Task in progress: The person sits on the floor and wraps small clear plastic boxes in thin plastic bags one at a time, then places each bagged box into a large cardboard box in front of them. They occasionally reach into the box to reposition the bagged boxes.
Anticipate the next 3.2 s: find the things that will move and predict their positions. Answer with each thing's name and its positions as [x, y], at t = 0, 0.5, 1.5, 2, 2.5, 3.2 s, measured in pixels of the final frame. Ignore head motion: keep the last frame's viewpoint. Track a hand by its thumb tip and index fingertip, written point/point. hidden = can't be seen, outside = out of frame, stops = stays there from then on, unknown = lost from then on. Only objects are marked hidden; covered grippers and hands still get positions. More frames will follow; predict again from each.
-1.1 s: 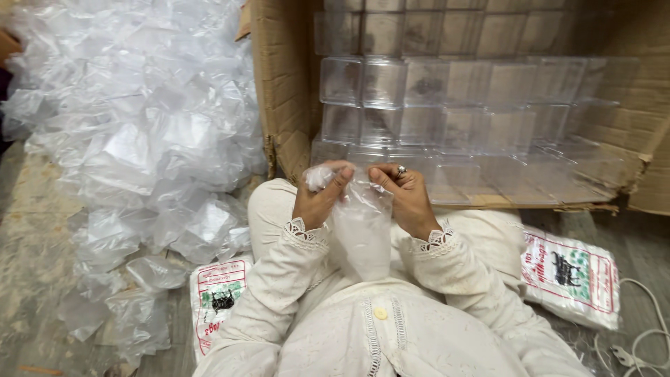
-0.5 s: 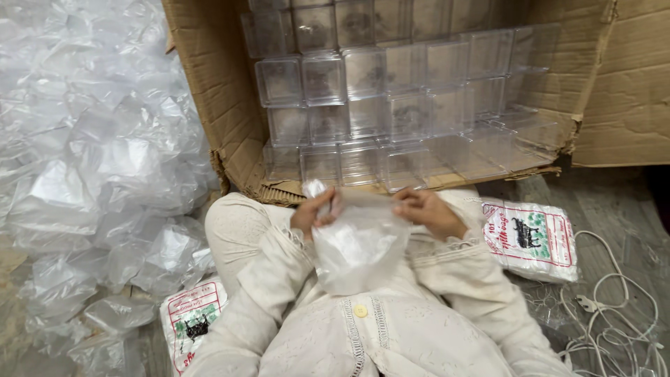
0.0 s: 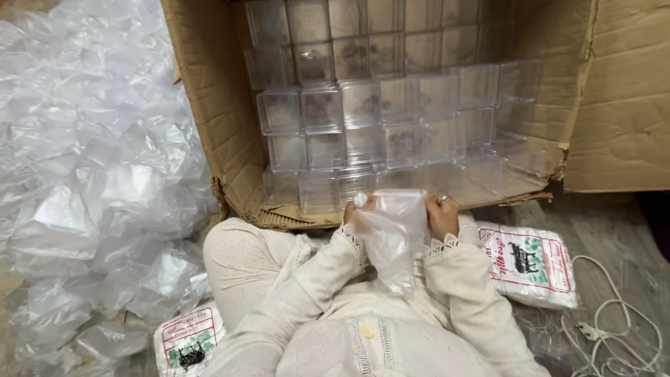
thin clear plastic bag: [393, 236] [378, 251] [290, 231] [328, 243] [344, 247] [349, 254]
left hand: [383, 205]/[387, 203] [354, 231]/[369, 235] [237, 181]/[245, 162] [309, 198]/[313, 189] [332, 207]/[325, 207] [351, 219]/[343, 234]
right hand: [423, 191]/[423, 204] [366, 198]/[364, 204] [289, 203]/[284, 176] [335, 212]/[329, 204] [354, 200]/[352, 199] [367, 219]/[366, 222]

